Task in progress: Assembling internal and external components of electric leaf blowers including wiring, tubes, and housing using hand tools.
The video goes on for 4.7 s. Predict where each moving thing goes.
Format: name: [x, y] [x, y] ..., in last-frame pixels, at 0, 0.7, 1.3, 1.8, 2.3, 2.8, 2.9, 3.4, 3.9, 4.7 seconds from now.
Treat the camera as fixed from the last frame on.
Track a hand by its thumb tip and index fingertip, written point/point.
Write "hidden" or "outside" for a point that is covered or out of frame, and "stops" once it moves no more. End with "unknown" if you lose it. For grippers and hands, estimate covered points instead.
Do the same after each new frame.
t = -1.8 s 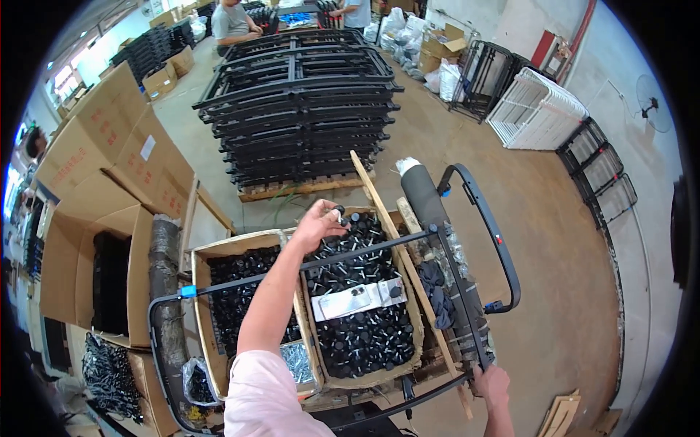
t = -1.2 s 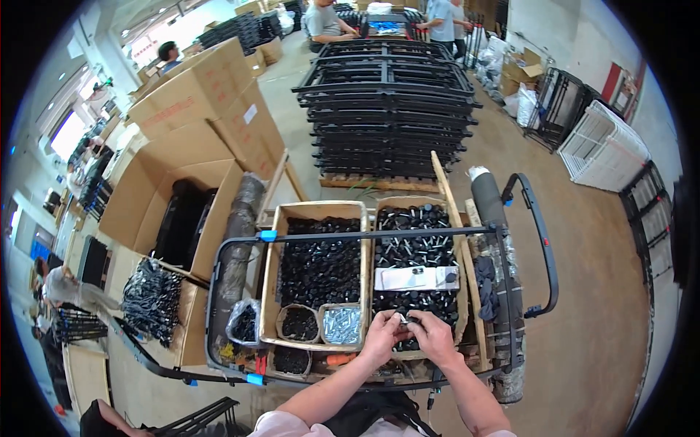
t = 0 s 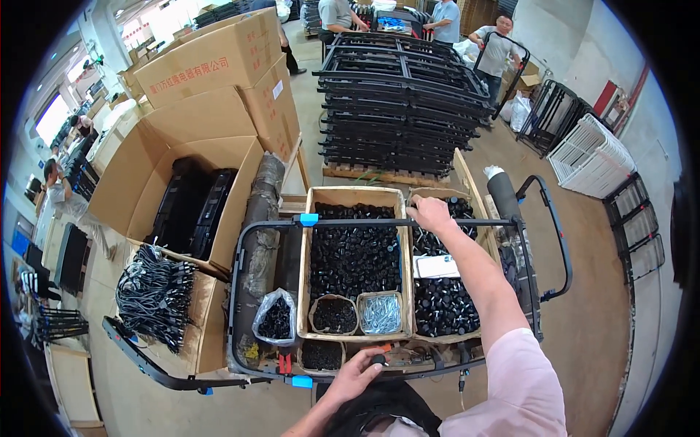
black threaded knob foot: [377, 361] [418, 375] [427, 378] [429, 378] [424, 370] [427, 370] stops
left hand: [380, 366]/[383, 351] [417, 384]/[422, 371] [426, 381]/[433, 373] [425, 381]/[430, 373] [430, 379]/[434, 365] [432, 380]/[438, 372] [436, 381]/[439, 374] [428, 379]/[435, 371] [439, 379]/[440, 368] [430, 380]/[439, 371]
right hand: [409, 211]/[417, 207] [406, 203]/[414, 198] [409, 210]/[420, 210] [403, 211]/[416, 208] [409, 213]/[419, 210] [416, 220]/[422, 211] [421, 223]/[426, 213] [432, 215]/[430, 211] [427, 209]/[428, 211] [423, 216]/[423, 214]

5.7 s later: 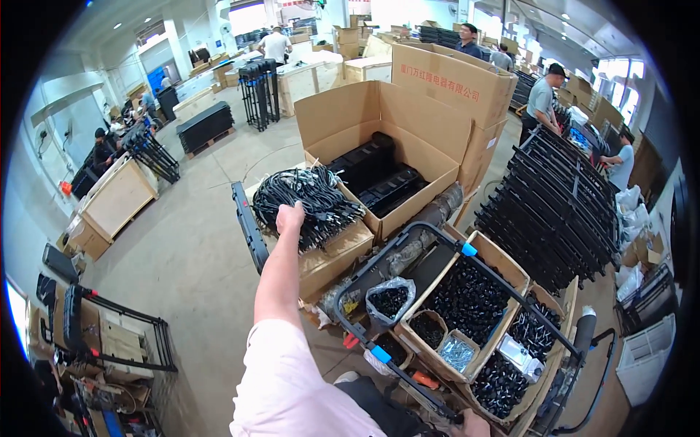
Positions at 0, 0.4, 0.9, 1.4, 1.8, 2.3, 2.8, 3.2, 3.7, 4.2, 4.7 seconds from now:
black power cord: hidden [288, 191] [265, 160] [240, 83] [305, 94] [428, 352] [428, 344] [434, 340] [442, 368] [454, 378] [466, 393]
left hand: [302, 204]/[294, 211] [293, 194]/[288, 200] [277, 158]/[281, 164] [242, 73]/[244, 76] [319, 78]/[334, 80] [424, 360]/[426, 360] [422, 351]/[422, 361] [433, 345]/[429, 357] [440, 371]/[429, 382] [441, 386]/[425, 395] [411, 400]/[402, 394]
right hand: [454, 423]/[464, 417] [456, 425]/[470, 426] [461, 435]/[474, 427] [466, 433]/[469, 426] [461, 431]/[464, 425] [463, 431]/[465, 428] [450, 419]/[458, 422] [459, 378]/[457, 380] [520, 337]/[508, 333] [566, 335]/[556, 331] [575, 346]/[565, 345]

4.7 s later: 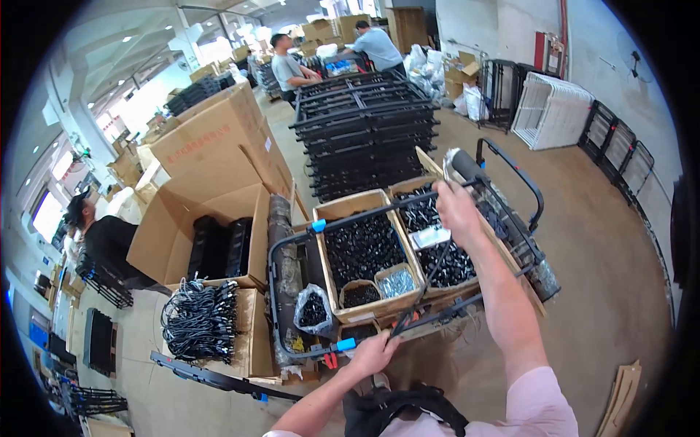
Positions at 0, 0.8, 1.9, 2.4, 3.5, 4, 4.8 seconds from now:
black power cord: [419, 295] [446, 338] [343, 377] [343, 377] [332, 368] [326, 369] [323, 347]
left hand: [401, 341]/[393, 346] [411, 318]/[418, 315] [318, 364]/[328, 363] [324, 357]/[333, 358] [321, 381]/[325, 379] [335, 391]/[342, 393] [323, 373]/[329, 373]
right hand: [442, 184]/[436, 193] [454, 346]/[438, 352] [358, 382]/[358, 383] [357, 382]/[357, 386] [326, 375]/[328, 381] [321, 347]/[328, 345] [326, 293]/[323, 299]

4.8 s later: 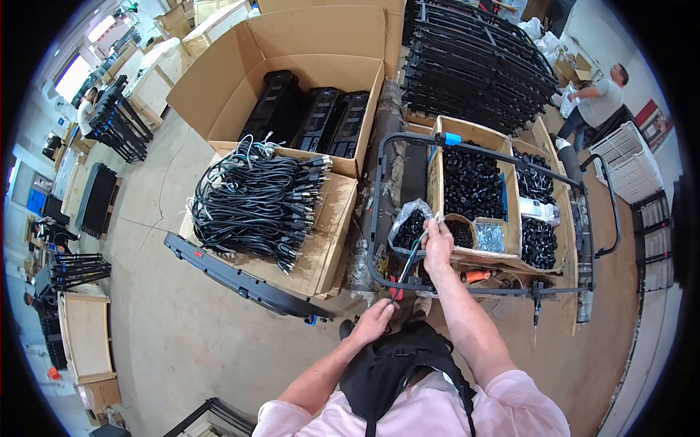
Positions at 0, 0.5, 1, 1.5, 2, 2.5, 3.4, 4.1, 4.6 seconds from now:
black power cord: [402, 279] [397, 270] [392, 266] [394, 266] [390, 266] [392, 266] [397, 280] [401, 280] [392, 275]
small black cord clip: hidden hidden hidden hidden hidden [425, 235] [396, 296] [396, 298] [387, 297]
left hand: [391, 308]/[393, 308] [394, 293]/[397, 298] [396, 294]/[399, 297] [396, 294]/[399, 297] [391, 294]/[394, 297] [392, 291]/[394, 295] [393, 289]/[395, 295] [392, 301]/[396, 308] [388, 302]/[389, 302]
right hand: [430, 219]/[422, 223] [392, 246]/[395, 253] [381, 241]/[388, 246] [423, 224]/[422, 220] [412, 232]/[415, 227] [432, 234]/[427, 233] [399, 291]/[395, 293] [401, 300]/[399, 294] [395, 301]/[392, 296]

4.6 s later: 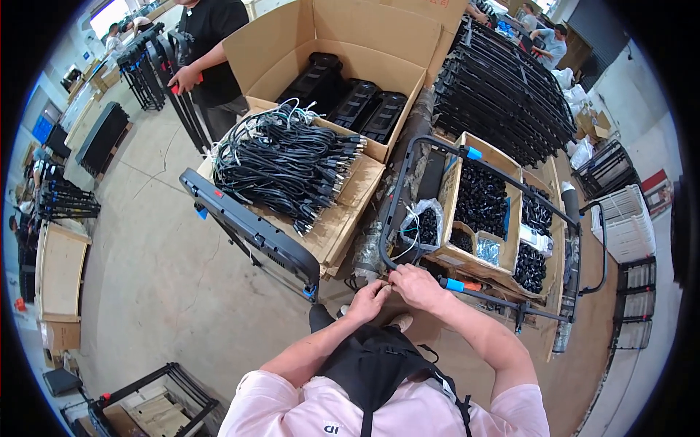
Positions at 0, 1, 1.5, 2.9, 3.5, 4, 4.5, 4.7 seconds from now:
black power cord: [399, 262] [387, 276] [386, 276] [388, 286] [346, 287] [383, 295] [386, 274] [387, 268]
red-handled pliers: hidden hidden hidden [395, 283] [345, 274] [395, 321] [385, 305] [384, 304]
left hand: [389, 288]/[389, 289] [385, 290]/[388, 293] [384, 291]/[387, 293] [378, 291]/[384, 299] [363, 284]/[365, 291] [384, 289]/[386, 293] [382, 285]/[384, 290] [379, 285]/[382, 291]
right hand: [397, 287]/[396, 281] [394, 286]/[394, 284] [392, 287]/[392, 282] [392, 299]/[400, 294] [363, 285]/[367, 281] [397, 336]/[398, 321] [392, 320]/[403, 304] [391, 323]/[403, 303]

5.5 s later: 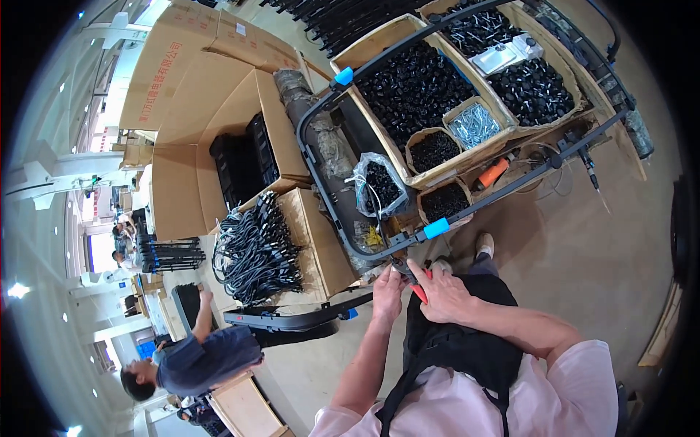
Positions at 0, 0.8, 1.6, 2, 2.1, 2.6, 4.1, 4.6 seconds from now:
black power cord: [388, 251] [392, 206] [396, 204] [397, 246] [401, 255] [376, 232] [411, 213] [411, 213]
red-handled pliers: [416, 285] [395, 296] [398, 289] [413, 277] [424, 281] [423, 248] [419, 243] [419, 243]
black plastic housing cover: hidden hidden hidden hidden hidden hidden [268, 128] [246, 124]
left hand: [395, 268]/[403, 263] [392, 224]/[385, 229] [390, 217]/[386, 226] [386, 219]/[382, 228] [384, 219]/[380, 229] [374, 231]/[369, 226] [306, 142]/[297, 148] [276, 134]/[276, 138]
right hand: [427, 303]/[417, 260] [415, 296]/[403, 265] [419, 295]/[413, 256] [432, 290]/[428, 272] [439, 290]/[438, 278] [422, 258]/[424, 247] [512, 264]/[516, 258] [508, 232]/[511, 225]

